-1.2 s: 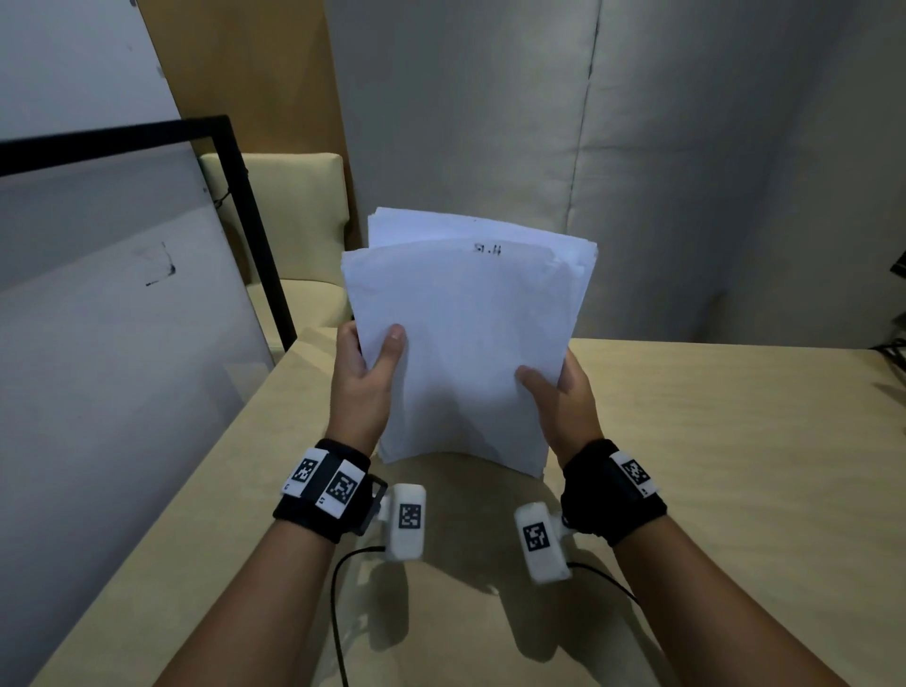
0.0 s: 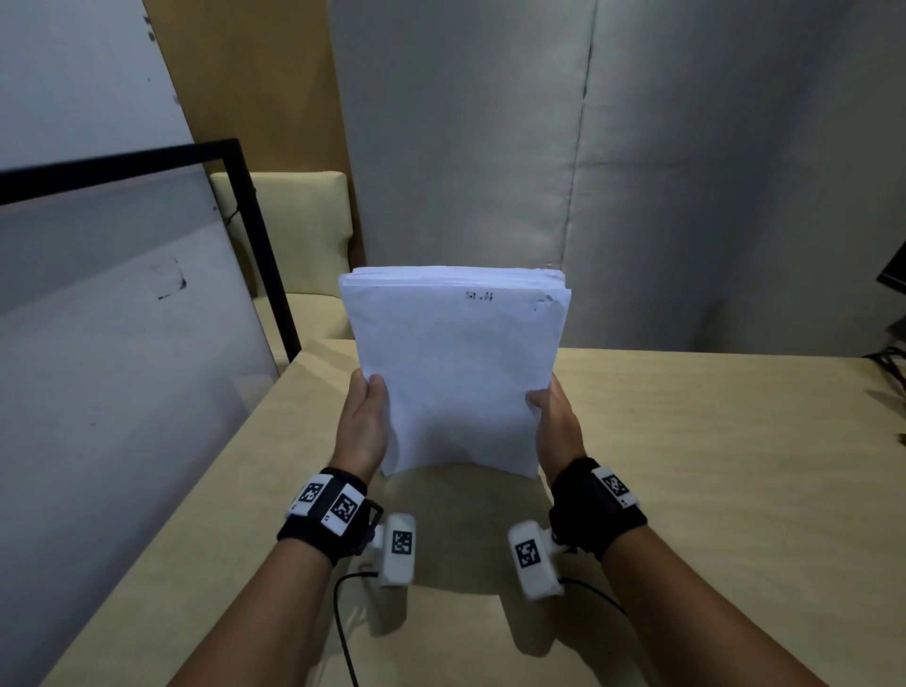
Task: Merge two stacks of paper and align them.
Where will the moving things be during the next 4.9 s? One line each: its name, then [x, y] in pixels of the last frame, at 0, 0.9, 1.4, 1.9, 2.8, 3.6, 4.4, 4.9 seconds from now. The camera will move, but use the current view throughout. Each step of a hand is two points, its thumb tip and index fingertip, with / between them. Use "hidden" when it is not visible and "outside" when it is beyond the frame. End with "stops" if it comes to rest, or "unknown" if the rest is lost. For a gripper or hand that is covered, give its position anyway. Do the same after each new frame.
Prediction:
stack of white paper: [457, 371] [387, 412] [359, 461] stops
left hand: [379, 377]/[391, 359] [307, 388]/[322, 390] [284, 456]/[290, 449] [279, 457]/[270, 452] [282, 451]/[289, 434] [324, 474]/[315, 432] [333, 494]/[331, 434] [353, 477]/[341, 425]
right hand: [531, 395]/[514, 371] [448, 409]/[436, 409] [414, 451]/[410, 455] [416, 452]/[417, 453] [407, 447]/[424, 435] [345, 481]/[374, 438] [336, 503]/[362, 423] [336, 498]/[360, 428]

